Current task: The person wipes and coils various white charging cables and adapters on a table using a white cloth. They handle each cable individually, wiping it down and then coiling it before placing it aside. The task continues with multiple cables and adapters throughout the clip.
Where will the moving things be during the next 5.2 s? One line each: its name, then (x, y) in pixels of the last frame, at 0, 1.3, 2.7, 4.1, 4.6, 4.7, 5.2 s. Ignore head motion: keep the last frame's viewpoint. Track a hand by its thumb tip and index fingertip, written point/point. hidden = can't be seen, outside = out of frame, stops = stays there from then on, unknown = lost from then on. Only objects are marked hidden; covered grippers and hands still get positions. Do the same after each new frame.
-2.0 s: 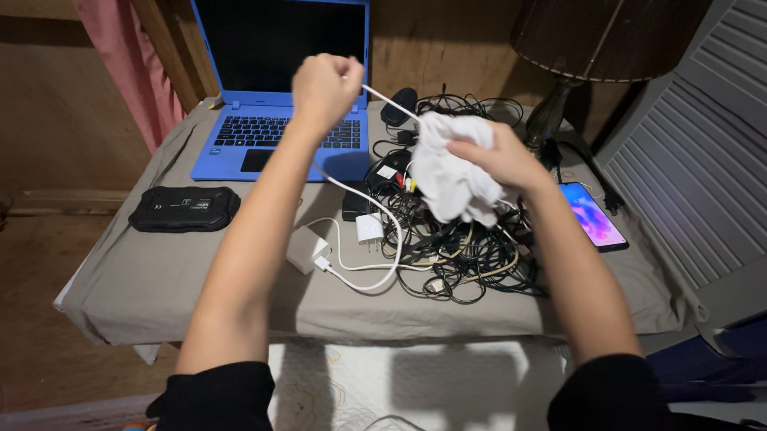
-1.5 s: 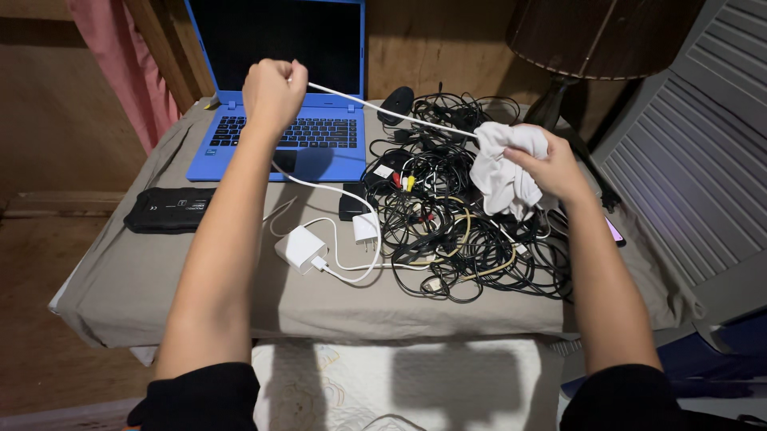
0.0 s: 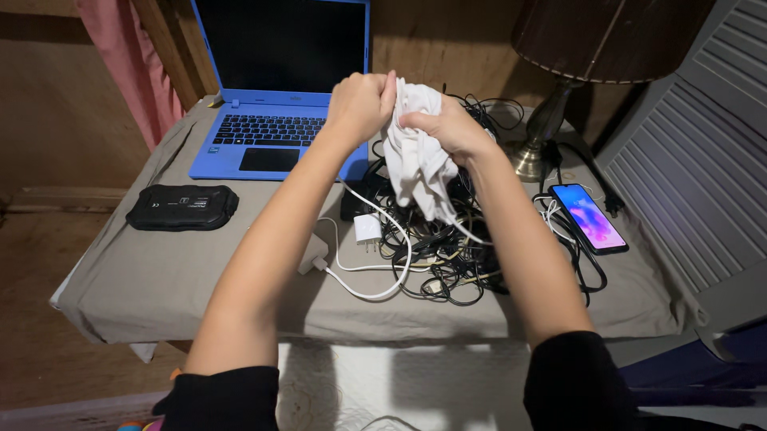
white cloth: (417, 153) (542, 156) (429, 160) (423, 97) (400, 131) (403, 139) (436, 155)
left hand: (395, 74)/(385, 100) (285, 65)/(286, 94) (376, 52)/(369, 85) (387, 70)/(383, 92) (378, 63)/(377, 85) (372, 52)/(370, 84) (345, 42)/(345, 80)
right hand: (403, 120)/(399, 105) (552, 133)/(562, 112) (416, 141)/(415, 117) (441, 53)/(439, 31) (394, 91)/(389, 78) (393, 104)/(389, 86) (422, 136)/(419, 116)

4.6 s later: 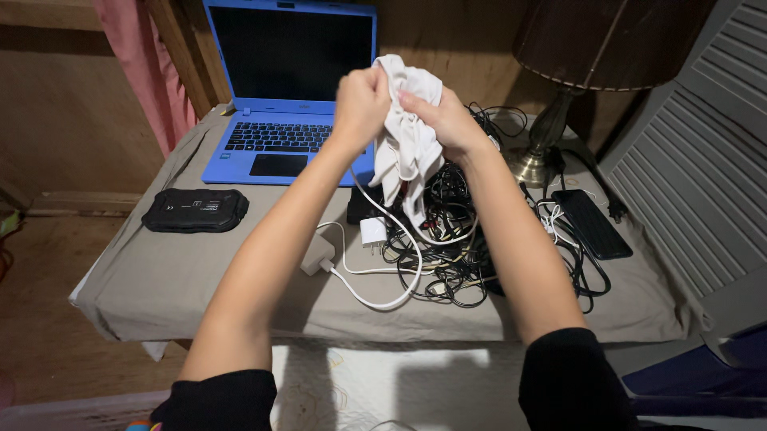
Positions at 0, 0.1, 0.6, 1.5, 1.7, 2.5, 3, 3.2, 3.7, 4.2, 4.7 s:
white cloth: (405, 134) (408, 142) (440, 158) (504, 175) (509, 178) (403, 118) (397, 146) (415, 162) (491, 179) (525, 181) (431, 104)
left hand: (384, 70)/(383, 91) (378, 60)/(376, 90) (353, 51)/(353, 87) (268, 67)/(275, 101) (273, 72)/(279, 105) (390, 69)/(392, 83) (372, 61)/(369, 88) (349, 51)/(348, 83) (260, 33)/(267, 68) (278, 50)/(279, 84) (388, 51)/(383, 82)
right hand: (399, 97)/(394, 84) (398, 108)/(395, 92) (427, 138)/(423, 120) (504, 163)/(504, 141) (516, 156)/(512, 149) (398, 72)/(394, 49) (389, 112)/(385, 94) (402, 129)/(397, 109) (485, 160)/(476, 132) (544, 132)/(533, 142) (444, 59)/(445, 33)

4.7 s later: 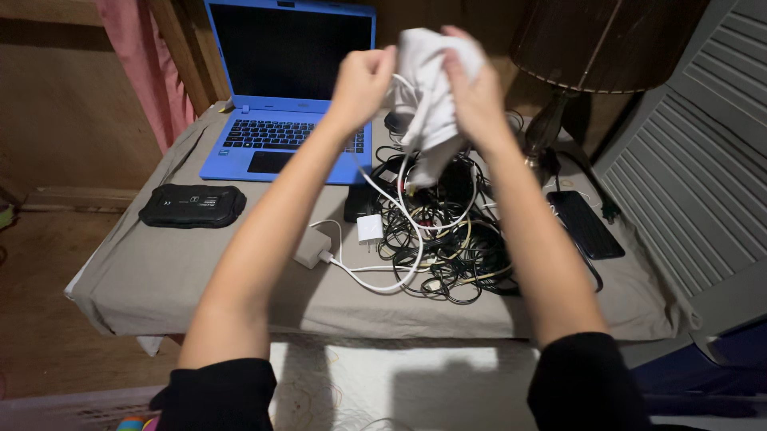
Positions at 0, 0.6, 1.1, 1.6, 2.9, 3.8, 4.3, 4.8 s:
white cloth: (431, 102) (454, 179) (509, 129) (437, 153) (432, 203) (399, 175) (475, 184) (535, 167)
large white charger with cable: (312, 247) (306, 245) (304, 249) (324, 250) (286, 152) (325, 133) (260, 129) (230, 145)
left hand: (389, 49)/(384, 79) (344, 62)/(341, 93) (311, 247)/(327, 224) (326, 261)/(333, 243) (304, 112)/(296, 124) (340, 98)/(330, 113) (259, 79)/(258, 93) (222, 104)/(226, 116)
right hand: (445, 57)/(447, 32) (452, 159)/(445, 134) (496, 139)/(509, 108) (451, 106)/(460, 71) (439, 177)/(433, 159) (398, 146)/(392, 121) (482, 162)/(477, 140) (561, 141)/(569, 130)

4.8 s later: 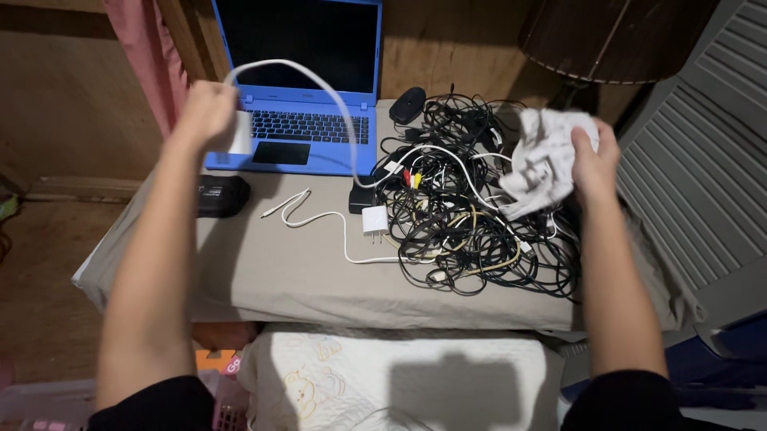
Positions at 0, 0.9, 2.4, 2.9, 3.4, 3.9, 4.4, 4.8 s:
white cloth: (545, 158) (406, 162) (481, 97) (388, 148) (424, 159) (466, 176) (561, 145) (517, 188)
large white charger with cable: (237, 132) (360, 159) (301, 142) (356, 147) (287, 118) (255, 115) (274, 135) (328, 151)
left hand: (230, 90)/(233, 102) (387, 116)/(380, 121) (312, 91)/(307, 107) (372, 96)/(363, 95) (280, 68)/(285, 90) (238, 72)/(244, 89) (268, 99)/(277, 107) (340, 113)/(345, 128)
right hand: (573, 132)/(582, 120) (403, 130)/(399, 110) (515, 54)/(512, 40) (383, 107)/(379, 80) (436, 140)/(431, 114) (477, 166)/(471, 138) (587, 118)/(597, 103) (502, 124)/(495, 115)

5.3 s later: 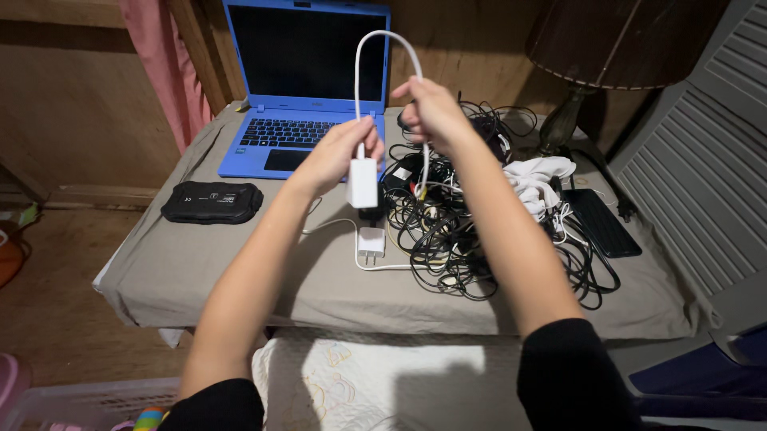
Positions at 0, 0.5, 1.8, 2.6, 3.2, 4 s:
white cloth: (535, 182) (535, 182) (535, 182) (535, 182) (454, 166) (464, 182)
large white charger with cable: (363, 180) (385, 88) (362, 47) (433, 169) (395, 84) (398, 221)
left hand: (369, 116)/(368, 146) (342, 28)/(358, 21) (275, 10)/(292, 9) (400, 69)/(410, 103) (318, 50)/(336, 49) (441, 120)/(419, 162)
right hand: (413, 79)/(396, 97) (372, 196)/(362, 195) (410, 172)/(399, 158) (454, 105)/(453, 100) (457, 168)/(456, 156) (441, 136)/(445, 149)

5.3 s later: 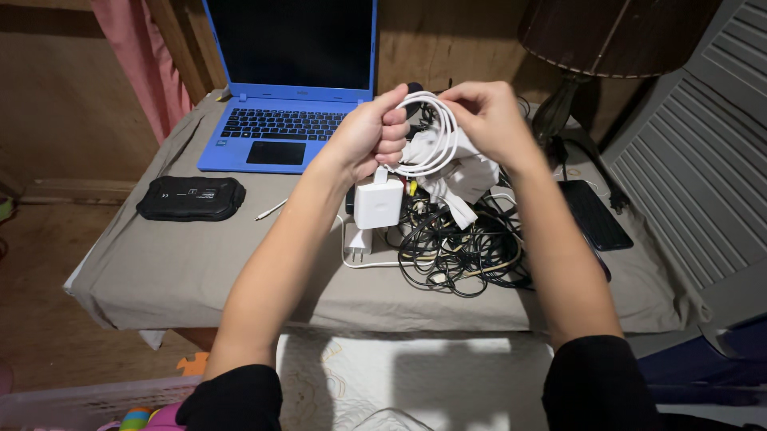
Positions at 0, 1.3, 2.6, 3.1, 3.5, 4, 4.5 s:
large white charger with cable: (379, 200) (371, 184) (356, 185) (362, 175) (361, 176) (374, 141) (342, 169)
left hand: (400, 84)/(379, 120) (389, 86)/(393, 119) (389, 101)/(376, 102) (392, 95)/(394, 123) (378, 81)/(373, 113) (367, 86)/(352, 126) (301, 84)/(304, 117)
right hand: (443, 106)/(440, 103) (440, 86)/(430, 83) (409, 127)/(409, 77) (415, 110)/(411, 103) (412, 147)/(431, 138) (447, 124)/(448, 122) (383, 108)/(371, 97)

